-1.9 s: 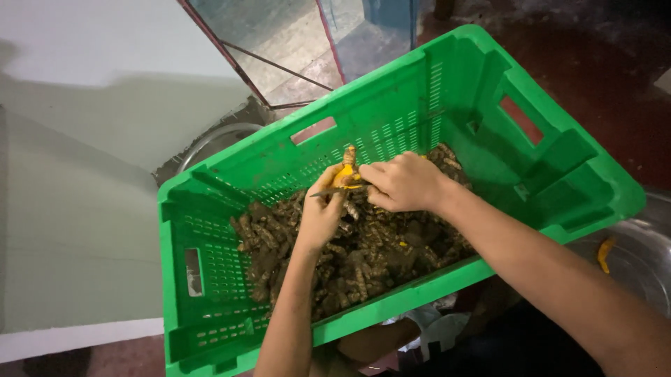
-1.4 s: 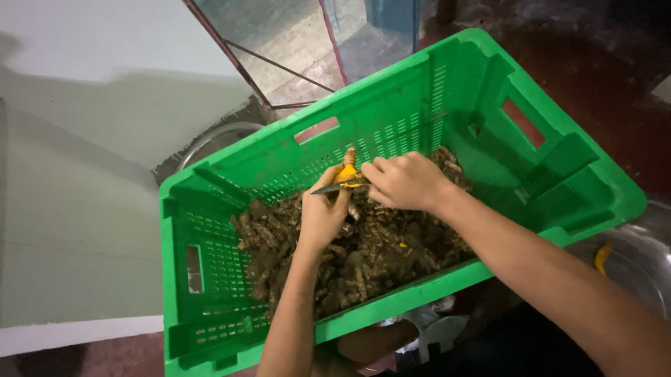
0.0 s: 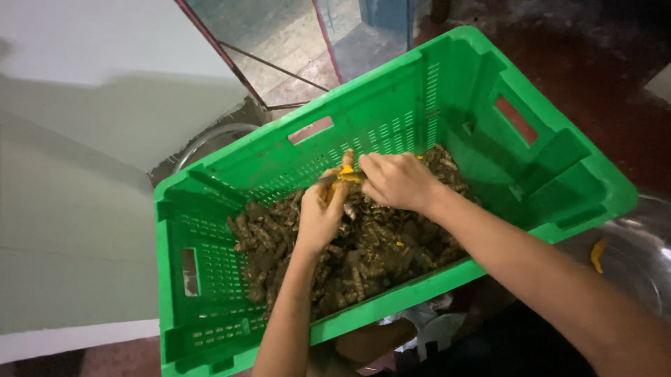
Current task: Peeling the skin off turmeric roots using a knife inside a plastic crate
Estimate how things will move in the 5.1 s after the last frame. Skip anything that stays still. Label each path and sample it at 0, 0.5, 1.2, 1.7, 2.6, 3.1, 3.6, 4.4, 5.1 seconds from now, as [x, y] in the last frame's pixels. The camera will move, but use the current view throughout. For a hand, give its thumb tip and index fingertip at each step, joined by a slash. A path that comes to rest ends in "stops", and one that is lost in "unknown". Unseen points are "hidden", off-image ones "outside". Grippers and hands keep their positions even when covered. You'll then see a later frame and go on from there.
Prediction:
knife with dark wooden handle: [361, 177] [364, 169] [358, 177] [356, 177] [358, 186] [355, 164] [349, 173] [341, 178] [348, 168]
partly peeled turmeric root: [347, 171] [348, 165] [342, 166] [348, 170] [350, 176] [342, 167] [332, 168] [327, 171] [339, 168]
left hand: [348, 185]/[352, 175] [347, 176]/[350, 163] [341, 177]/[347, 162] [347, 177]/[351, 166] [364, 193]/[352, 178] [350, 176]/[354, 181] [325, 171]/[343, 162] [329, 182]/[334, 168] [333, 173]/[333, 154]
right hand: [363, 178]/[367, 167] [363, 178]/[365, 165] [361, 184]/[357, 164] [365, 179]/[360, 163] [368, 185]/[367, 176] [363, 169]/[363, 154] [351, 182]/[352, 170] [350, 185]/[355, 180] [356, 176]/[357, 164]

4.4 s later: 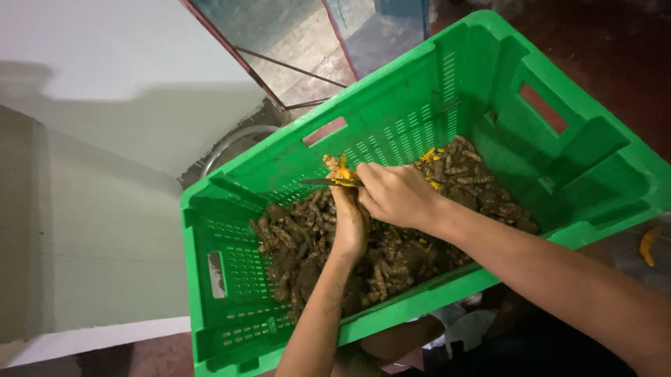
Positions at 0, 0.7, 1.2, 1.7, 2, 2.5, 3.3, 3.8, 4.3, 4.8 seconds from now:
knife with dark wooden handle: [353, 183] [360, 172] [362, 173] [371, 168] [363, 179] [369, 150] [357, 179] [363, 168] [359, 164] [357, 166]
partly peeled turmeric root: [341, 174] [352, 171] [353, 169] [351, 172] [354, 170] [348, 184] [347, 173] [352, 180] [348, 177] [345, 171]
left hand: [343, 185]/[349, 170] [346, 177]/[346, 157] [348, 181]/[359, 165] [336, 171]/[365, 169] [343, 180]/[364, 174] [327, 174]/[360, 184] [331, 168]/[357, 161] [339, 172]/[353, 164] [357, 175]/[351, 160] [357, 179]/[348, 158]
right hand: [363, 190]/[367, 184] [368, 180]/[370, 167] [367, 180]/[372, 173] [373, 171]/[382, 168] [366, 183]/[374, 177] [382, 159]/[382, 149] [361, 186]/[368, 177] [367, 173]/[373, 170] [372, 177]/[374, 171] [370, 180]/[368, 168]

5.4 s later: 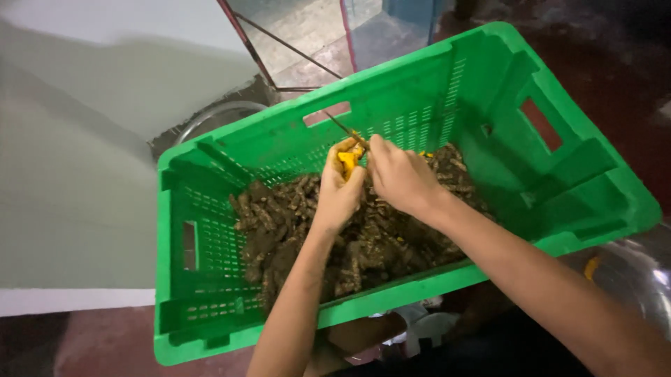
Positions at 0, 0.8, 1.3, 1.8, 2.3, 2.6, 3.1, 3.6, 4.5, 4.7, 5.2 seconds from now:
knife with dark wooden handle: [365, 145] [367, 139] [368, 139] [359, 158] [359, 155] [363, 158] [366, 159] [376, 134] [358, 163] [366, 151] [365, 162]
left hand: [362, 172]/[355, 141] [352, 153]/[356, 144] [356, 151]/[365, 146] [351, 150]/[362, 156] [349, 154]/[357, 162] [350, 160]/[362, 165] [353, 156]/[367, 146] [358, 163]/[355, 154] [354, 170]/[357, 159] [363, 173]/[363, 157] [363, 173]/[360, 153]
right hand: [374, 163]/[372, 153] [370, 155]/[373, 144] [369, 153]/[376, 145] [369, 168]/[366, 158] [367, 165]/[366, 157] [370, 171]/[368, 166] [360, 169]/[367, 180] [373, 146]/[375, 157] [374, 169]/[363, 159] [376, 161]/[369, 151] [380, 176]/[368, 157]

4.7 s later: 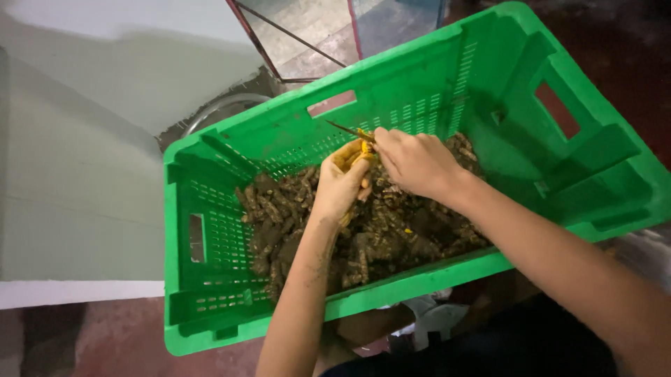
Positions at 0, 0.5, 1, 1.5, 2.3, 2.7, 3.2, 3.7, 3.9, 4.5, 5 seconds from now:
knife with dark wooden handle: [372, 140] [372, 152] [370, 149] [369, 149] [372, 137] [378, 137] [382, 125] [376, 139] [381, 125] [369, 145] [377, 126]
partly peeled turmeric root: [364, 150] [361, 146] [353, 139] [354, 139] [365, 154] [365, 143] [372, 138] [363, 142] [365, 136] [357, 141] [355, 141]
left hand: [370, 163]/[370, 147] [369, 163]/[366, 142] [359, 152]/[362, 129] [360, 153]/[361, 129] [357, 151]/[362, 147] [358, 149]/[361, 136] [365, 149]/[367, 133] [352, 147]/[362, 141] [352, 142]/[363, 141] [340, 135]/[362, 154] [330, 127]/[363, 148]
right hand: [383, 150]/[376, 140] [387, 166]/[374, 147] [384, 156]/[373, 143] [379, 159]/[366, 145] [383, 152]/[377, 139] [383, 145]/[388, 147] [385, 137]/[393, 140] [381, 149]/[385, 150] [383, 140]/[388, 141] [374, 165]/[375, 151] [372, 143]/[379, 153]

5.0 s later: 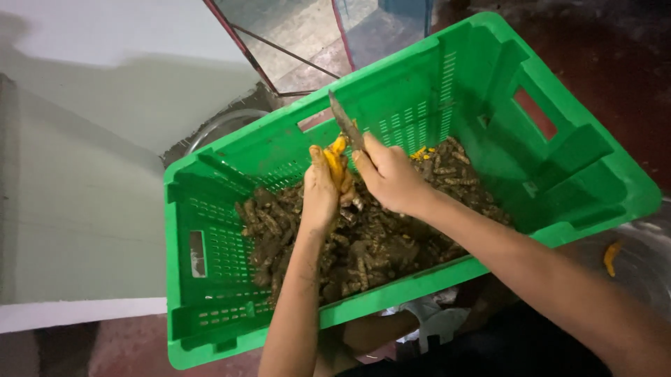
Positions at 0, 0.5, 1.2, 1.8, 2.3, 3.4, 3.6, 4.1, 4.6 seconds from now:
knife with dark wooden handle: [356, 141] [350, 160] [348, 152] [358, 148] [350, 153] [383, 133] [358, 152] [348, 163] [358, 145]
left hand: [311, 145]/[345, 163] [313, 151]/[342, 164] [340, 156]/[335, 151] [334, 156]/[334, 159] [342, 159]/[349, 165] [341, 155]/[353, 162] [350, 160]/[349, 163] [349, 168]/[352, 164] [348, 166]/[353, 165]
right hand: [353, 157]/[360, 166] [353, 175]/[355, 179] [362, 159]/[367, 154] [370, 158]/[367, 154] [374, 157]/[370, 152] [393, 146]/[387, 140] [367, 162]/[364, 154] [368, 167]/[363, 161] [372, 153]/[374, 153]

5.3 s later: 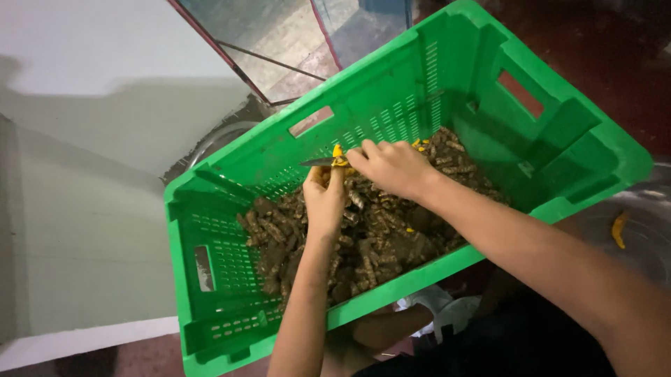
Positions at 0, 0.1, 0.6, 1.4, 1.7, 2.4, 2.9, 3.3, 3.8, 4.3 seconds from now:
knife with dark wooden handle: [347, 162] [345, 163] [372, 131] [358, 148] [348, 158] [357, 147] [348, 154] [389, 146] [409, 156] [476, 271]
partly peeled turmeric root: [338, 159] [336, 160] [341, 159] [339, 171] [337, 172] [343, 171] [343, 161] [324, 161] [333, 164] [352, 173]
left hand: [341, 168]/[340, 162] [340, 167]/[341, 165] [342, 160]/[346, 162] [336, 159]/[357, 170] [335, 165]/[343, 174] [333, 163]/[347, 170] [348, 166]/[350, 163] [318, 157]/[332, 155] [344, 180]/[327, 155] [363, 183]/[357, 172]
right hand: [364, 158]/[361, 155] [363, 156]/[361, 154] [380, 145]/[373, 137] [370, 153]/[366, 147] [365, 158]/[361, 153] [375, 154]/[367, 144] [366, 158]/[356, 148] [395, 156]/[397, 146] [414, 168]/[423, 150] [458, 252]/[465, 278]

